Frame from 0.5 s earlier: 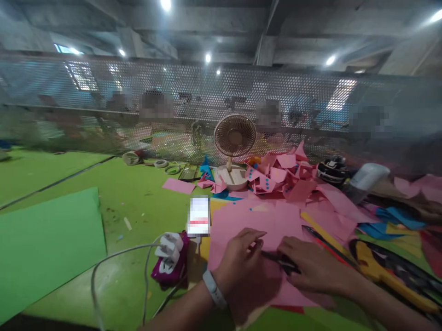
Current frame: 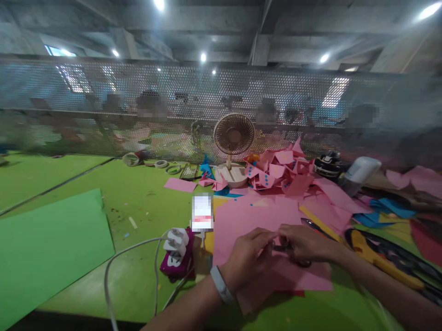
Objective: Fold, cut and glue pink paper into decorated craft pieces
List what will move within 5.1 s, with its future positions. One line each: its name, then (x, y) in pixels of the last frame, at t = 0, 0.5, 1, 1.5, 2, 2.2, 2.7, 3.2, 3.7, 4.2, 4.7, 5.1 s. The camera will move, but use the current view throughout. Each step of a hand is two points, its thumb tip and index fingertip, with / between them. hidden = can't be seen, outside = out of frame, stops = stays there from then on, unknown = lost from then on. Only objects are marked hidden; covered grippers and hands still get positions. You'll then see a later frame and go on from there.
black scissors: (285, 249) (250, 200) (233, 194) stops
large pink paper sheet: (264, 235) (264, 235) (264, 235) (264, 235) (264, 235) (264, 235) (264, 235) (271, 238) (272, 235) (277, 225) (274, 219) (270, 234)
left hand: (273, 248)/(285, 235) (271, 251)/(285, 239) (270, 255)/(284, 241) (260, 228)/(268, 218) (264, 251)/(253, 226) (271, 276)/(260, 231) (272, 281)/(257, 232) (273, 277)/(260, 234) (283, 295)/(271, 249) (263, 237)/(248, 245) (254, 228)/(235, 231) unknown
right hand: (293, 249)/(285, 245) (253, 201)/(249, 200) (236, 200)/(234, 194) (283, 274)/(274, 260) (274, 314)/(251, 261) (279, 291)/(262, 245) (301, 263)/(293, 230) (313, 262)/(304, 232) (310, 271)/(296, 247) (311, 234)/(302, 218) (303, 209)/(313, 221) (319, 221)/(301, 221)

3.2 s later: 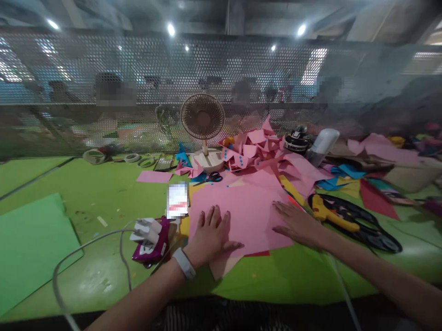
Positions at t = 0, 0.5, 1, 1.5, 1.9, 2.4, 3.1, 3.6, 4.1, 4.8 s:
large pink paper sheet: (239, 215) (238, 213) (239, 203) (234, 199) (231, 213) (243, 188) (242, 220) (242, 206) stops
left hand: (241, 248)/(231, 214) (247, 261)/(240, 225) (229, 216)/(216, 226) (220, 209)/(203, 215) unknown
right hand: (277, 229)/(272, 206) (274, 237)/(264, 220) (271, 206)/(266, 193) (264, 185)/(274, 195) (276, 193)/(264, 196) (281, 179)/(273, 177) (278, 235)/(268, 237) (270, 218)/(266, 202) unknown

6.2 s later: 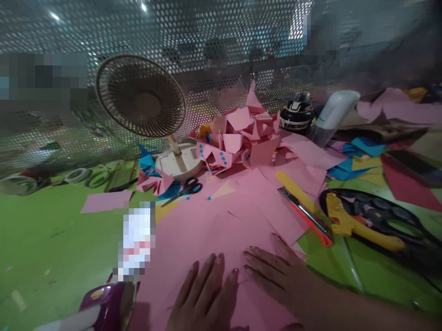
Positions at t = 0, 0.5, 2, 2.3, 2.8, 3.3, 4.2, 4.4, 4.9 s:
large pink paper sheet: (222, 248) (225, 252) (208, 287) (209, 281) (214, 277) (211, 279) (211, 275) (222, 272) (201, 262)
right hand: outside/(247, 275) outside/(249, 277) outside/(229, 291) outside/(231, 295) outside/(280, 281) (272, 288)/(255, 274) (267, 292)/(250, 284) (257, 318)/(241, 304) (249, 258)/(242, 212)

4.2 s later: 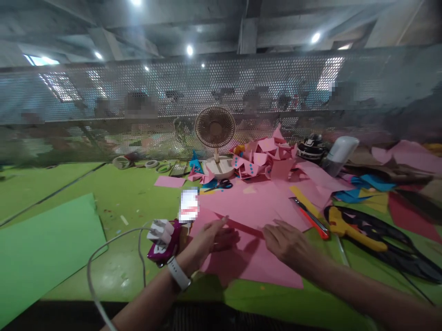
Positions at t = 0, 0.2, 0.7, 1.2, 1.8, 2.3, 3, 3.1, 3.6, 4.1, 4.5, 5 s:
large pink paper sheet: (242, 218) (248, 217) (241, 201) (249, 223) (244, 238) (239, 224) (240, 218) (241, 219) (240, 216) stops
left hand: (227, 219)/(232, 225) (226, 210)/(228, 215) (220, 204)/(224, 202) (219, 223)/(228, 211) (214, 263)/(227, 241) (211, 251)/(219, 248) (220, 226)/(212, 230) (222, 226)/(213, 230) (239, 239)/(241, 217) (253, 264)/(255, 228) unknown
right hand: (274, 237)/(263, 233) (266, 248)/(257, 241) (266, 204)/(264, 190) (280, 199)/(271, 197) (285, 243)/(265, 229) (279, 240)/(271, 241) (269, 225)/(279, 231) (269, 226)/(279, 232) (269, 227)/(277, 231) (271, 221)/(279, 227) (271, 226)/(279, 229) (271, 229)/(280, 230)

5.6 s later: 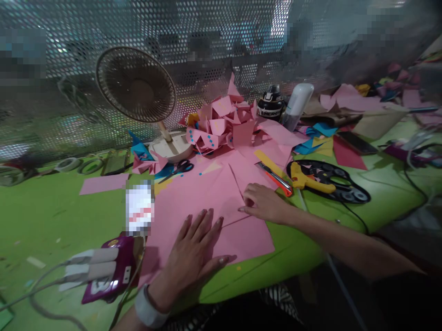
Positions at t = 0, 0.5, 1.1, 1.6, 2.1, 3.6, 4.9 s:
large pink paper sheet: (205, 204) (196, 210) (194, 214) (195, 218) (191, 222) (197, 209) (197, 209)
orange utility knife: (276, 179) (276, 179) (276, 179) (276, 179) (276, 179) (267, 173) (258, 190)
left hand: (226, 261)/(225, 221) (226, 270)/(222, 224) (223, 280)/(219, 227) (192, 297)/(188, 242) (189, 299)/(183, 246) (207, 255)/(201, 217) (214, 231)/(208, 202)
right hand: (241, 210)/(249, 206) (235, 228)/(228, 200) (240, 282)/(220, 227) (261, 267)/(241, 222) (190, 247)/(205, 248) (276, 181)/(274, 175) (268, 196)/(260, 189)

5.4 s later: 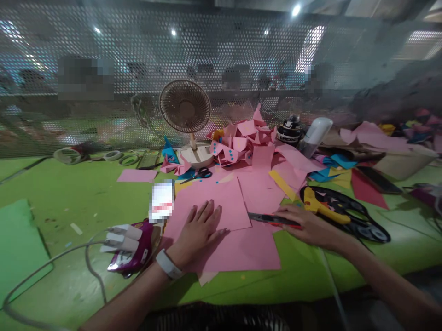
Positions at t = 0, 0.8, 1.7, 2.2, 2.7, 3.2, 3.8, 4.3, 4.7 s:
orange utility knife: (275, 220) (273, 226) (269, 231) (266, 229) (266, 224) (259, 226) (251, 232) (244, 233) (244, 236)
left hand: (225, 233)/(223, 208) (225, 232)/(224, 209) (226, 234)/(224, 209) (225, 233)/(223, 209) (224, 223)/(226, 205) unknown
right hand: (284, 226)/(272, 217) (282, 231)/(272, 222) (275, 235)/(265, 225) (272, 234)/(262, 224) (273, 228)/(264, 219) (268, 232)/(258, 222) (263, 236)/(253, 225) (258, 238)/(247, 227) (256, 239)/(246, 229)

